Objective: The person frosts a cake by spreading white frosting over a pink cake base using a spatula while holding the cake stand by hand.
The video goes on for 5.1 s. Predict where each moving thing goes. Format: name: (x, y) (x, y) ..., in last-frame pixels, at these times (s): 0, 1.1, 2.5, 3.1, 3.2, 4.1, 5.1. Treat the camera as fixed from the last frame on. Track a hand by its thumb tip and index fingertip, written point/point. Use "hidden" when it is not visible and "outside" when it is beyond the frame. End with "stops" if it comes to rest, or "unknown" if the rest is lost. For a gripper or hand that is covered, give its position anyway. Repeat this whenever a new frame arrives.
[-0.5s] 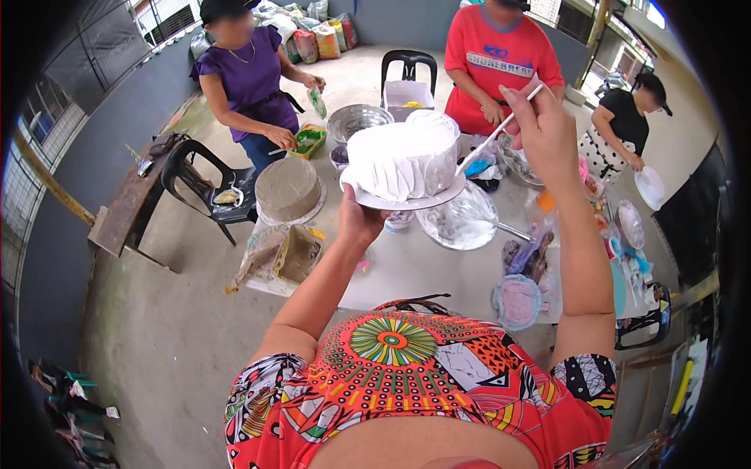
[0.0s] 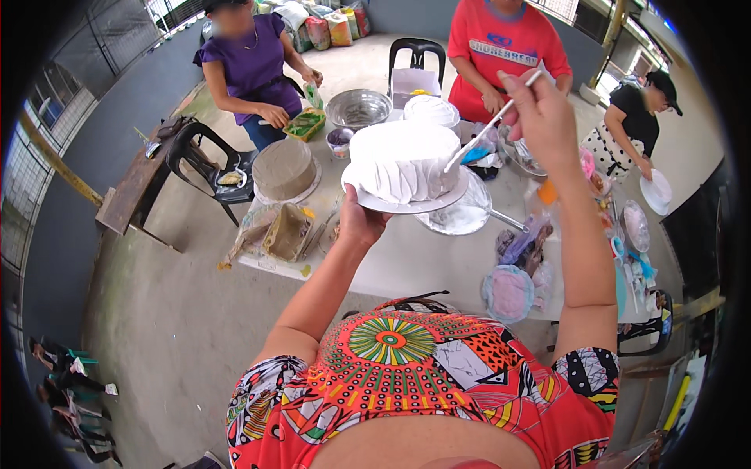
white frosted cake on round board: (404, 164) (385, 158) (386, 154) (374, 155) (357, 156) (349, 158) (368, 156)
white frosting spatula: (489, 125) (475, 108) (450, 98) (479, 109) (488, 150) (475, 198) (509, 192)
left hand: (348, 182)/(377, 173) (322, 177)/(351, 168) (324, 165)/(353, 159) (313, 170)/(339, 163) (298, 173)/(323, 165) (291, 172)/(314, 166) (312, 170)/(339, 163)
right hand: (506, 79)/(513, 97) (484, 78)/(500, 87) (443, 72)/(465, 80) (496, 65)/(499, 73) (502, 115)/(505, 126) (480, 194)/(480, 195) (553, 203)/(543, 205)

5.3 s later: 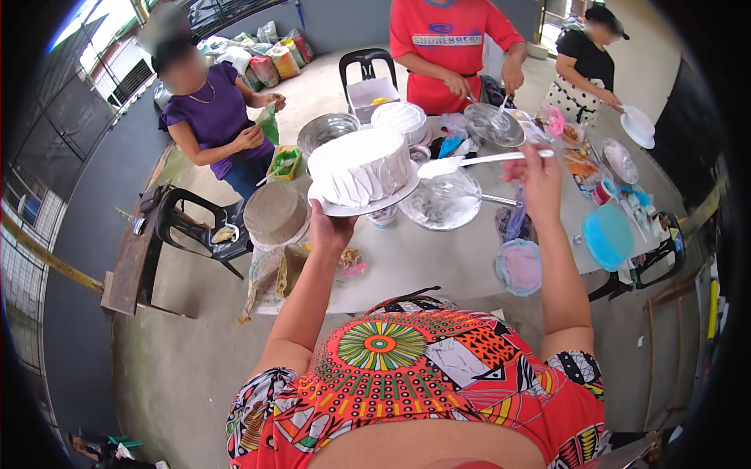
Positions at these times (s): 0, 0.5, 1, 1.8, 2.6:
white frosted cake on round board: (361, 170) (364, 163) (374, 161) (379, 162) (362, 171)
white frosting spatula: (483, 159) (438, 159) (428, 124) (425, 96) (408, 82)
right hand: (527, 145)/(522, 148) (452, 141)/(461, 144) (413, 99)/(433, 107) (407, 66)/(429, 78) (390, 31)/(415, 45)

